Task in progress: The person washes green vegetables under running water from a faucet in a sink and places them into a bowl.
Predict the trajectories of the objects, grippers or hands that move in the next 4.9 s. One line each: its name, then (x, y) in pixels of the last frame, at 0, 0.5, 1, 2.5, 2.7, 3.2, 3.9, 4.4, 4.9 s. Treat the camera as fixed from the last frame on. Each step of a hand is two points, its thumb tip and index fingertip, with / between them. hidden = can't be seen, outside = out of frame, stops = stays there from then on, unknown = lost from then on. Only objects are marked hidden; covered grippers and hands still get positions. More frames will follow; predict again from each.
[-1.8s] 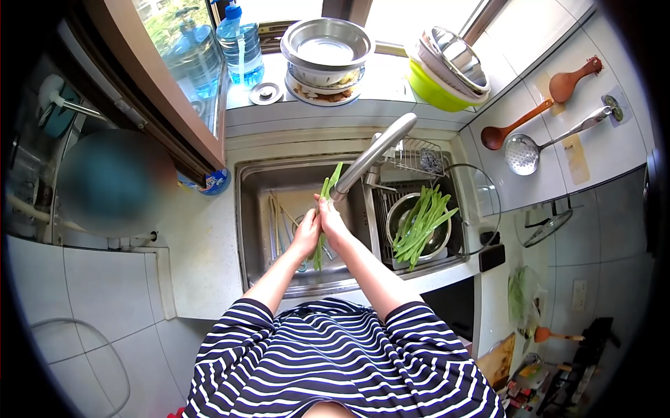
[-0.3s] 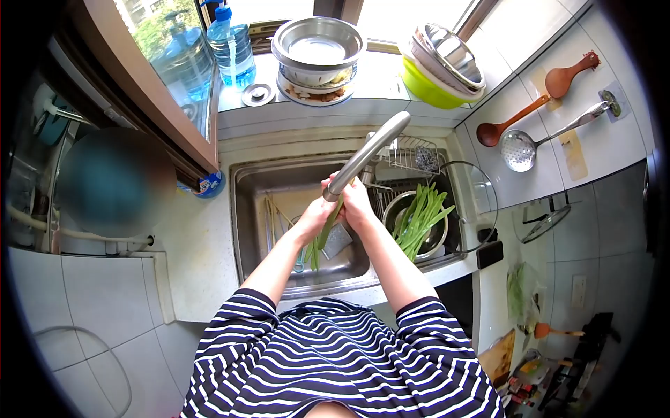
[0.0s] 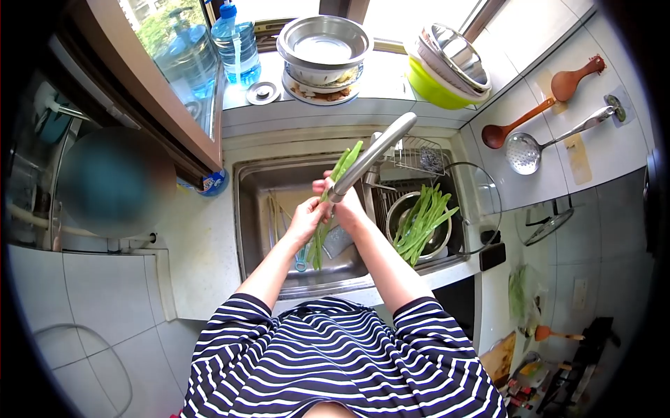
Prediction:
first bunch of flat green beans: (336, 179) (333, 177) (342, 174) (306, 234) (317, 227) (351, 226) (449, 220) (450, 216) hidden
left hand: (328, 203)/(329, 208) (328, 196)/(332, 208) (333, 195)/(340, 205) (287, 255)/(282, 262) (307, 251)/(303, 241) (329, 244)/(329, 237) (430, 246)/(430, 230) (429, 235)/(432, 222) (342, 230)/(344, 223)
right hand: (331, 178)/(326, 175) (324, 179)/(318, 182) (339, 173)/(330, 172) (322, 186)/(315, 195) (325, 193)/(324, 194) (351, 228)/(353, 218) (443, 226)/(449, 216) (436, 232)/(436, 221) (372, 216)/(357, 216)

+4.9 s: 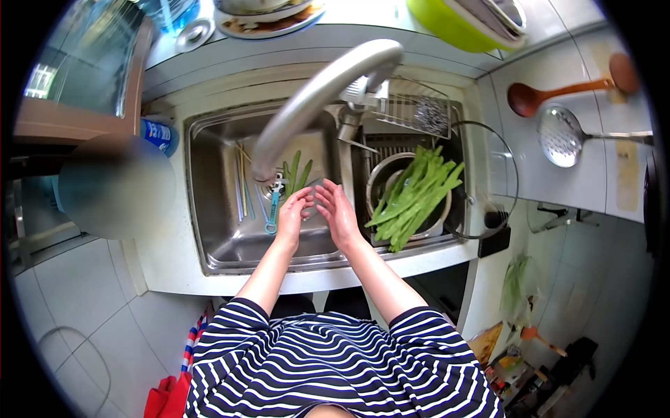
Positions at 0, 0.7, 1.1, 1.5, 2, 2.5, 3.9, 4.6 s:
second bunch of flat green beans: (291, 179) (290, 185) (282, 188) (280, 177) (277, 207) (272, 176) (284, 153) (294, 150)
left hand: (304, 200)/(309, 189) (292, 199)/(285, 196) (279, 197)/(277, 197) (277, 200)/(283, 199) (267, 221)/(267, 221) (266, 194)/(274, 193) (265, 176)/(275, 186) (282, 175)/(286, 182)
right hand: (341, 187)/(325, 182) (294, 210)/(292, 206) (287, 208)/(286, 206) (276, 179)/(270, 182) (278, 166)/(273, 168) (266, 161)/(269, 150) (288, 135)/(289, 132) (283, 155)/(282, 152)

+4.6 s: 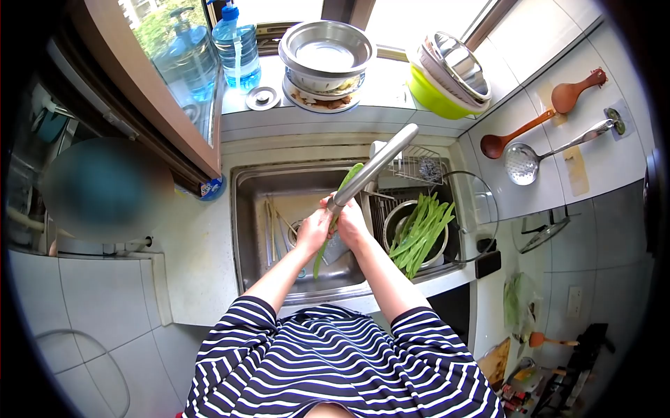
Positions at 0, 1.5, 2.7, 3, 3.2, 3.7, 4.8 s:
second bunch of flat green beans: (339, 195) (328, 192) (318, 208) (314, 202) (318, 211) (320, 232) (325, 221)
left hand: (332, 213)/(332, 219) (326, 220)/(326, 226) (309, 219)/(319, 225) (320, 201)/(323, 201) (325, 207)/(325, 210) (326, 235)/(319, 225) (336, 210)/(330, 226)
right hand: (336, 197)/(333, 196) (323, 194)/(321, 192) (323, 211)/(317, 223) (319, 230)/(319, 239) (329, 221)/(333, 211) (323, 190)/(317, 201) (334, 198)/(330, 193)

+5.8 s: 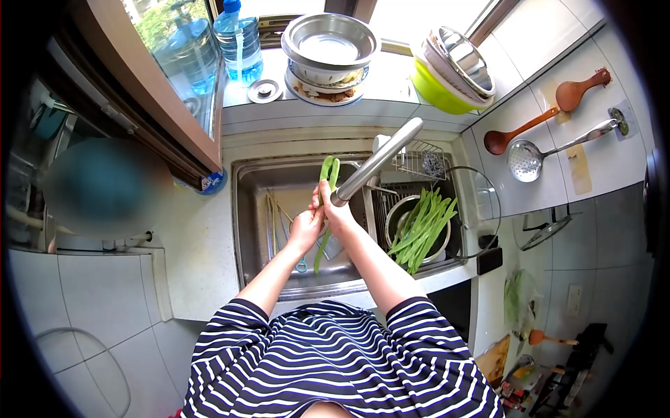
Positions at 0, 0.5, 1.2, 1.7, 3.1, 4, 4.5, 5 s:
second bunch of flat green beans: (327, 186) (343, 181) (340, 181) (352, 159) (322, 208) (320, 226) (333, 216) (323, 217)
left hand: (322, 207)/(324, 218) (341, 195)/(340, 211) (331, 215)/(333, 216) (339, 205)/(340, 214) (305, 242)/(301, 239) (321, 236)/(318, 231) (334, 201)/(334, 212) (324, 224)/(322, 220)
right hand: (324, 179)/(317, 194) (343, 176)/(336, 178) (343, 172)/(329, 184) (341, 174)/(337, 166) (325, 187)/(324, 189) (333, 181)/(324, 198) (343, 183)/(340, 179) (321, 187)/(321, 200)

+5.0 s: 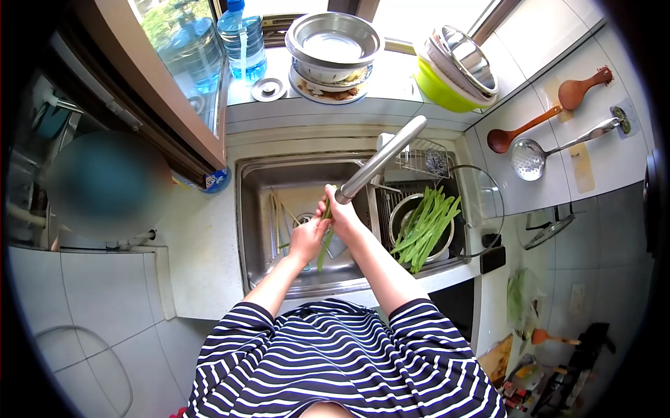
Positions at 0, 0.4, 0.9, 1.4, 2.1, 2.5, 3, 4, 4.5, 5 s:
second bunch of flat green beans: (327, 215) (330, 212) (348, 202) (347, 191) (369, 215) (431, 223) (444, 230) hidden hidden hidden
single flat green bean: (325, 248) (325, 248) (325, 248) (325, 248) (325, 248) (325, 248) (325, 248) (330, 235) (326, 234) (323, 221)
left hand: (328, 221)/(326, 218) (330, 218)/(328, 221) (350, 201)/(347, 214) (332, 218)/(330, 225) (359, 238)/(354, 228) (425, 244)/(421, 230) (440, 240)/(439, 228) (325, 251)/(320, 248) (320, 246)/(317, 245) (311, 251)/(310, 253)
right hand: (325, 185)/(325, 198) (338, 174)/(332, 193) (363, 167)/(359, 164) (349, 180)/(347, 180) (367, 217)/(361, 216) (426, 230)/(427, 223) (444, 240)/(448, 231) (339, 248)/(339, 246) (326, 222)/(327, 225) (330, 179)/(322, 189)

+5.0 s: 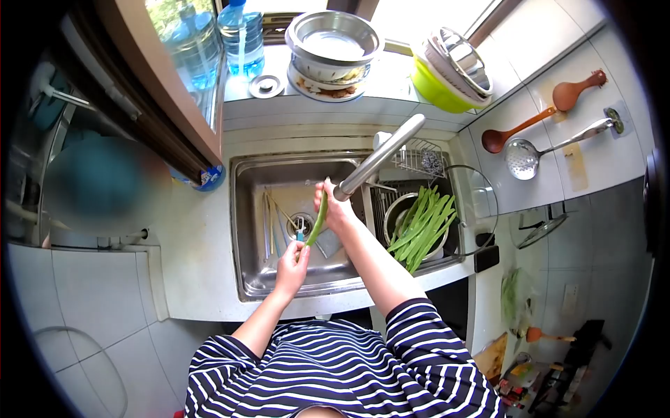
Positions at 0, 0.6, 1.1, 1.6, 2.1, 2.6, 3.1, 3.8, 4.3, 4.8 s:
single flat green bean: (319, 219) (325, 190) (338, 205) (334, 185) (345, 164) (342, 174) (313, 225) (320, 223) (324, 210) hidden
left hand: (308, 249)/(307, 252) (322, 215)/(326, 224) (330, 217)/(332, 225) (324, 228)/(328, 236) (344, 206)/(349, 207) (337, 191)/(338, 204) (297, 250)/(296, 255) (318, 236)/(321, 235) (325, 223)/(325, 224) (341, 198)/(341, 213)
right hand: (327, 177)/(319, 187) (324, 183)/(321, 184) (356, 170)/(352, 171) (327, 185)/(318, 184) (335, 182)/(332, 180) (338, 172)/(331, 172) (326, 184)/(319, 194) (320, 189)/(317, 200) (328, 184)/(324, 180) (344, 195)/(341, 185)

